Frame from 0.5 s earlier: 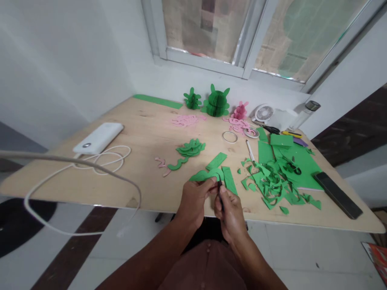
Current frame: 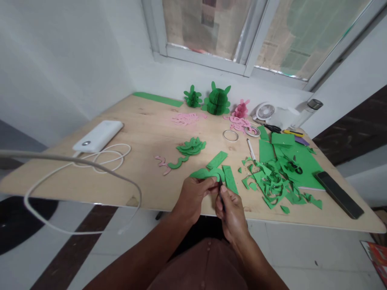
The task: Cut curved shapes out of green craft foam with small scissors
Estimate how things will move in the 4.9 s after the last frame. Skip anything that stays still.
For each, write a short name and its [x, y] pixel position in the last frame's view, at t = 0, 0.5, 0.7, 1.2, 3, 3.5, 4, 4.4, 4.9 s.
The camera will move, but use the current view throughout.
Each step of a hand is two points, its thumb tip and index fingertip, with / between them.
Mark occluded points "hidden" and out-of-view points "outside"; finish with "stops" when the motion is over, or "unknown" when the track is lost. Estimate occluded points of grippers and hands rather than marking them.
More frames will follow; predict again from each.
small black thread-snip scissors: [220, 192] [219, 192] [219, 193] [219, 193] [219, 194] [218, 193] [230, 194] [230, 184] [231, 180]
green foam piece with curved cuts: [207, 174] [206, 173] [206, 173] [206, 172] [208, 176] [208, 176] [209, 175] [215, 177] [220, 174]
left hand: [220, 179]/[219, 179] [219, 180]/[216, 183] [217, 181]/[216, 182] [216, 182]/[216, 183] [214, 188]/[212, 189] [214, 187]/[211, 188] [211, 182]/[209, 181] [215, 190]/[214, 190] [218, 180]/[214, 181]
right hand: [222, 186]/[219, 202] [220, 187]/[217, 200] [221, 187]/[214, 199] [220, 188]/[212, 199] [219, 191]/[211, 203] [219, 190]/[211, 203] [223, 197]/[221, 203] [219, 184]/[220, 189] [221, 181]/[221, 185]

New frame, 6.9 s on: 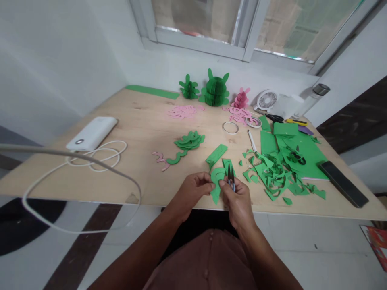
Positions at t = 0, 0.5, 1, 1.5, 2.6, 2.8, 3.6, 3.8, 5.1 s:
small black thread-snip scissors: [232, 179] [227, 182] [224, 188] [223, 186] stops
green foam piece with curved cuts: [216, 182] [213, 175] [217, 170] [219, 168] [219, 168] [219, 168] [216, 171] stops
left hand: [217, 186]/[214, 187] [215, 180]/[212, 182] [216, 174]/[214, 179] [218, 173]/[217, 178] [218, 173]/[217, 178] [218, 173]/[217, 178] [216, 170]/[215, 176] [217, 170]/[216, 175] [219, 172]/[217, 176]
right hand: [220, 181]/[222, 185] [226, 178]/[220, 185] [225, 181]/[214, 192] [225, 180]/[214, 190] [225, 179]/[216, 191] [225, 179]/[218, 193] [223, 180]/[214, 190] [223, 180]/[217, 195] [225, 179]/[220, 197]

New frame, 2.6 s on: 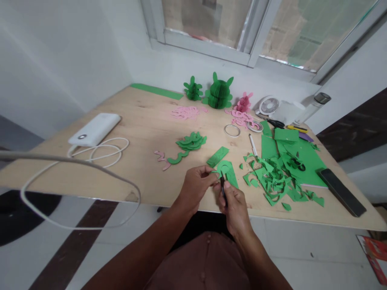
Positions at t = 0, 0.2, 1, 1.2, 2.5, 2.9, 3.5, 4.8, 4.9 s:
small black thread-snip scissors: [223, 188] [223, 188] [222, 188] [222, 188] [223, 187] [221, 189] [236, 180] [234, 197] [235, 199]
green foam piece with curved cuts: [221, 171] [221, 171] [218, 173] [218, 174] [219, 176] [215, 174] [221, 184] stops
right hand: [226, 182]/[216, 193] [226, 181]/[219, 196] [224, 182]/[214, 192] [225, 182]/[217, 197] [226, 182]/[221, 200] [223, 186]/[217, 200] [225, 182]/[229, 190] [236, 192]/[226, 200] [236, 193]/[227, 202]

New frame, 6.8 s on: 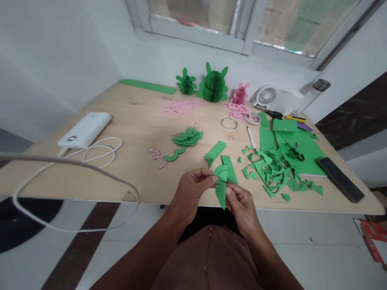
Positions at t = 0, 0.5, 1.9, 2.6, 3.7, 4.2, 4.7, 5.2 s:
small black thread-snip scissors: hidden hidden [242, 173] [240, 173] [240, 191] [229, 192] stops
green foam piece with curved cuts: [221, 184] [223, 187] [219, 190] [218, 187] [211, 182] stops
left hand: [219, 178]/[218, 180] [221, 179]/[218, 181] [225, 187]/[221, 184] [222, 179]/[222, 182] [216, 176]/[213, 181] stops
right hand: [225, 189]/[216, 191] [226, 187]/[217, 190] [230, 175]/[231, 181] [229, 175]/[230, 182] [240, 181]/[230, 187] [230, 187]/[221, 197] stops

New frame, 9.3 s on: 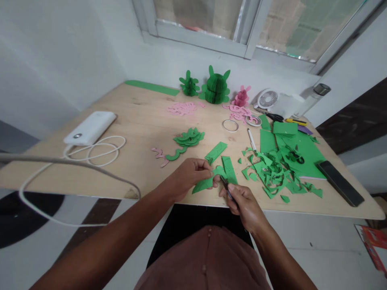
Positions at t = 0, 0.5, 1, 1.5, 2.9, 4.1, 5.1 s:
small black thread-snip scissors: [228, 189] [226, 189] [226, 190] [227, 190] [224, 191] [220, 192] [219, 196]
green foam piece with curved cuts: [209, 179] [208, 179] [208, 179] [208, 180] [202, 184] [195, 186] [193, 190]
left hand: [218, 176]/[211, 177] [217, 175]/[211, 176] [217, 175]/[211, 178] [217, 177]/[211, 179] [213, 180]/[208, 183] [209, 185]/[206, 186] [207, 192]/[204, 190]
right hand: [229, 184]/[221, 198] [228, 183]/[220, 198] [228, 183]/[219, 199] [227, 183]/[219, 199] [224, 188]/[217, 202] [221, 191]/[216, 208] [219, 196]/[214, 211]

